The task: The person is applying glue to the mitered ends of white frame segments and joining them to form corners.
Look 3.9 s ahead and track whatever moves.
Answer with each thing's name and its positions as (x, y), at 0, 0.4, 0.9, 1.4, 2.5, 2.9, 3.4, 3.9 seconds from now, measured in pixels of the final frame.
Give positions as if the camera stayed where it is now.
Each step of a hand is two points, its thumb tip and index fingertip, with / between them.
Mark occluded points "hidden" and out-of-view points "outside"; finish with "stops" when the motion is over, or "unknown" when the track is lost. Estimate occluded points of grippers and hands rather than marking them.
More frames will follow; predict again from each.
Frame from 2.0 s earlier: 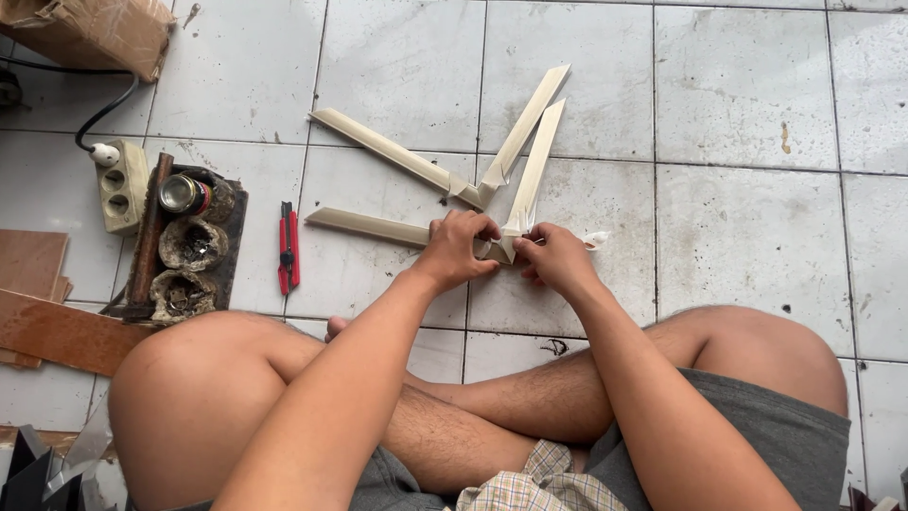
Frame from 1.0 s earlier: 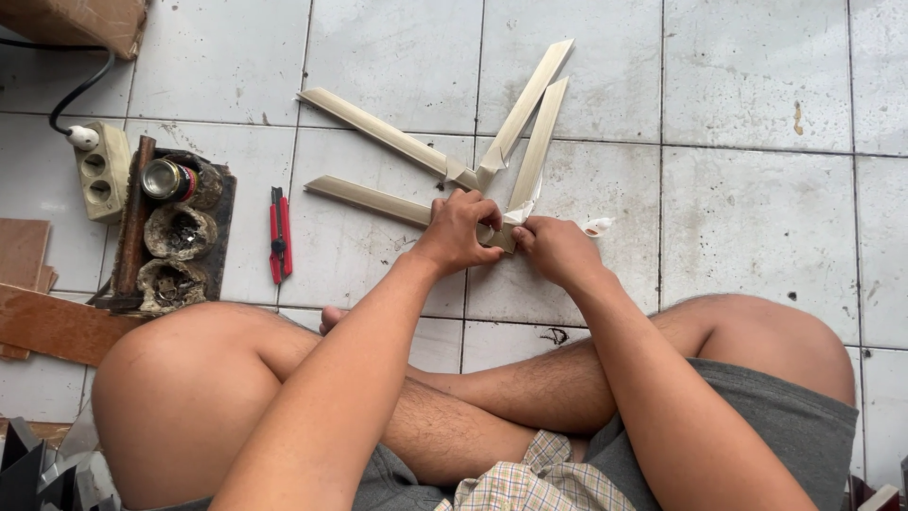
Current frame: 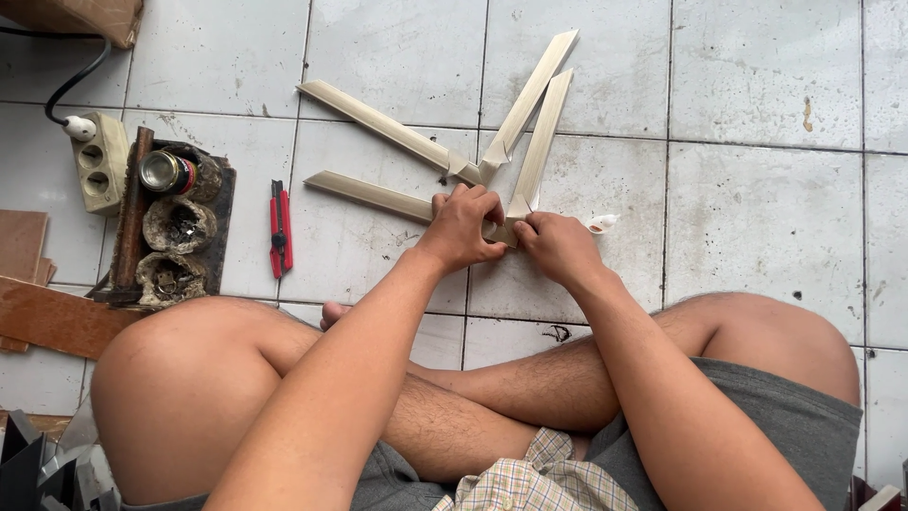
left hand: (502, 247)/(498, 226) (500, 248)/(496, 227) (499, 249)/(496, 229) (499, 249)/(497, 228) (501, 250)/(499, 226) (499, 251)/(506, 225) (503, 247)/(518, 231) (503, 247)/(518, 232)
right hand: (521, 227)/(524, 234) (519, 230)/(523, 233) (520, 229)/(523, 236) (517, 230)/(522, 240) (518, 231)/(521, 245) (519, 232)/(519, 242) (518, 248)/(519, 257) (520, 238)/(527, 257)

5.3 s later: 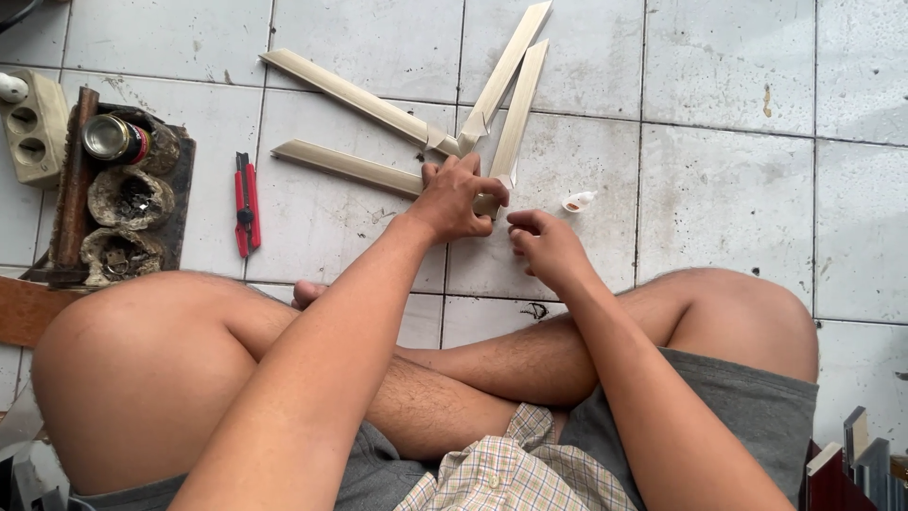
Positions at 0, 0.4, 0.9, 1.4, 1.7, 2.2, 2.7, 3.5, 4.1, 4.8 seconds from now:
small white glue bottle: (577, 203) (577, 203) (577, 203) (577, 203) (577, 203) (577, 203) (532, 228) (510, 239) stops
right hand: (517, 238)/(511, 222) (514, 241)/(500, 218) (513, 241)/(504, 221) (497, 227)/(506, 220) (520, 221)/(509, 214) (589, 233)/(627, 193) (531, 241)/(537, 224) (513, 258)/(529, 254) stops

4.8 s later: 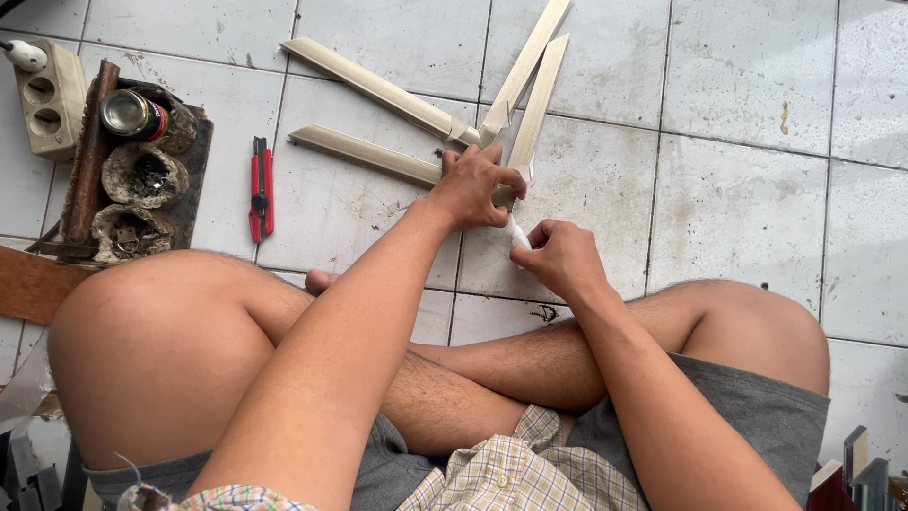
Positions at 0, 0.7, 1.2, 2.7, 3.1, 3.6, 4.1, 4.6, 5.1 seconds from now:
small white glue bottle: (519, 236) (519, 235) (521, 235) (582, 200) (591, 194) (581, 201) stops
red utility knife: (261, 190) (261, 190) (261, 190) (261, 190) (261, 190) (261, 190) (261, 190) (261, 190) (332, 85)
left hand: (499, 211)/(516, 198) (498, 212)/(516, 198) (498, 212)/(516, 200) (498, 211)/(516, 199) (500, 210)/(515, 198) (495, 209)/(511, 197) (481, 211)/(506, 176) (297, 178)/(256, 177) (368, 122)/(348, 124)
right hand: (521, 253)/(533, 252) (521, 251)/(534, 250) (522, 251)/(535, 250) (570, 213)/(583, 203) (578, 204)/(590, 190) (589, 227)/(602, 211) (530, 259)/(540, 261) (476, 266)/(495, 267) (496, 227)/(508, 213)

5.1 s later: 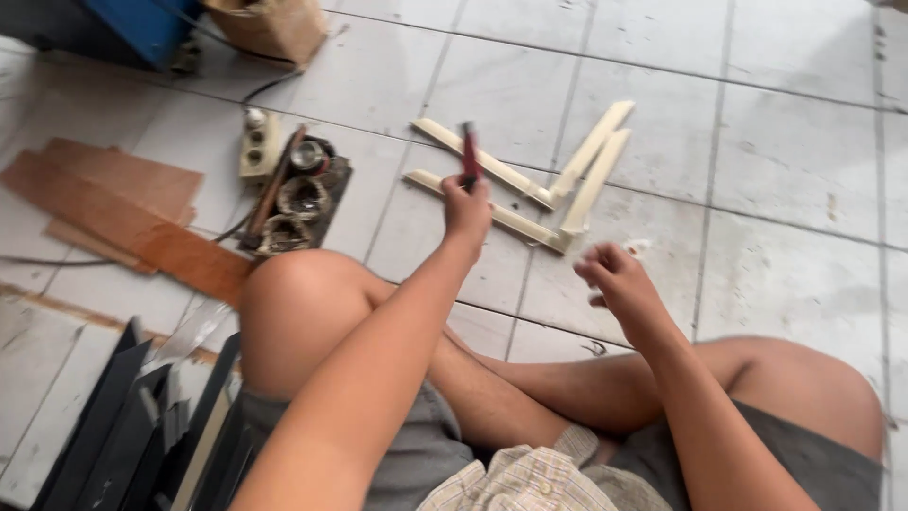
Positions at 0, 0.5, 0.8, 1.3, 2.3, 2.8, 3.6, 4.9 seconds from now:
cream L-shaped frame corner: (563, 243) (563, 243) (568, 252) (557, 263) stops
red utility knife: (470, 156) (662, 256) (636, 261) (615, 295) (606, 288) stops
left hand: (483, 188)/(467, 190) (575, 261)/(584, 229) (536, 257)/(553, 237) (524, 256)/(545, 253) (523, 258)/(546, 258) stops
right hand: (576, 264)/(587, 259) (644, 265)/(634, 260) (641, 287)/(631, 288) (615, 303)/(620, 309) (605, 289)/(620, 302) stops

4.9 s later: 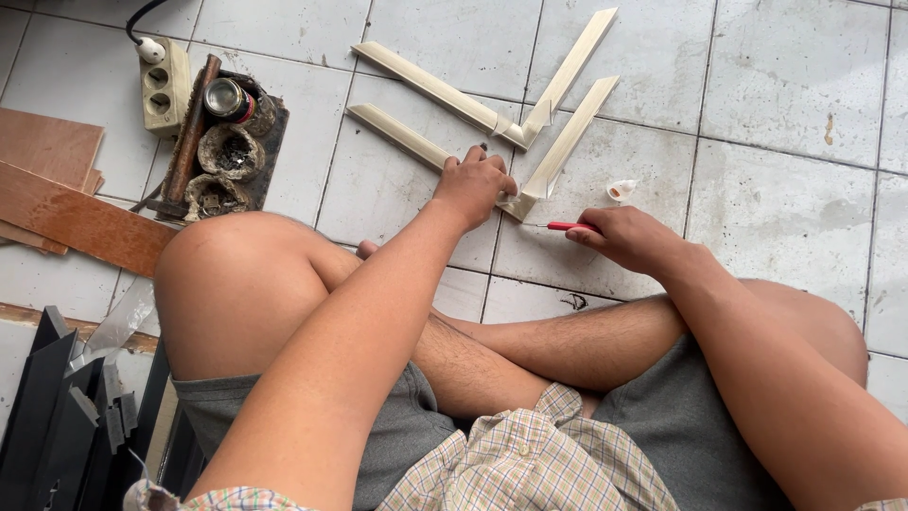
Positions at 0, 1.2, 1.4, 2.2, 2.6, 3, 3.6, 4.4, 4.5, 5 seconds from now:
cream L-shaped frame corner: (521, 206) (520, 204) (520, 205) (519, 205) (517, 201) (517, 201) (544, 203) (550, 209) stops
red utility knife: (570, 226) (569, 227) (569, 226) (571, 230) (553, 260) (566, 259) stops
left hand: (485, 196)/(510, 197) (486, 196)/(509, 197) (486, 196)/(510, 197) (485, 196)/(509, 193) (494, 211)/(511, 183) (496, 212)/(517, 174) (524, 210)/(531, 189) (536, 230)/(539, 173) (546, 229)/(525, 177) (523, 191)/(498, 178)
right hand: (570, 229)/(587, 239) (571, 231)/(586, 239) (571, 231)/(586, 239) (565, 234)/(588, 248) (563, 269)/(571, 239) (552, 252)/(558, 243) (550, 235)/(569, 231) (597, 168)/(568, 198) (588, 180)/(562, 197) (560, 187)/(558, 188)

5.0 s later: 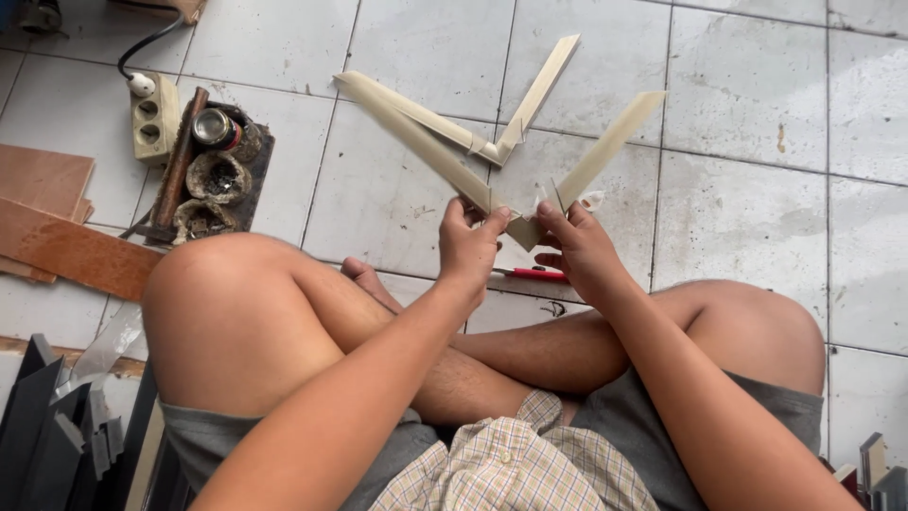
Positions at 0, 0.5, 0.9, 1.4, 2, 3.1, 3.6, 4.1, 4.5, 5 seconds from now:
cream L-shaped frame corner: (525, 231) (532, 231) (531, 224) (526, 208) (529, 204) (517, 204) (518, 209) (518, 213) (522, 218) (523, 219)
small white glue bottle: (592, 200) (592, 200) (592, 200) (592, 200) (592, 200) (592, 200) (610, 192) (576, 223) stops
left hand: (505, 211)/(481, 199) (529, 194)/(514, 161) (532, 190)/(519, 151) (515, 179)/(480, 116) (517, 197)/(548, 157) (528, 211)/(521, 189) (527, 217)/(522, 195) (528, 217)/(523, 202) stops
right hand: (539, 207)/(538, 208) (581, 231)/(568, 226) (560, 240)/(560, 215) (546, 230)/(548, 203) (548, 231)/(553, 200) (641, 223)/(652, 183) (595, 199)/(595, 185) (565, 244)/(561, 232) (551, 240)/(550, 228) (551, 238)/(549, 226)

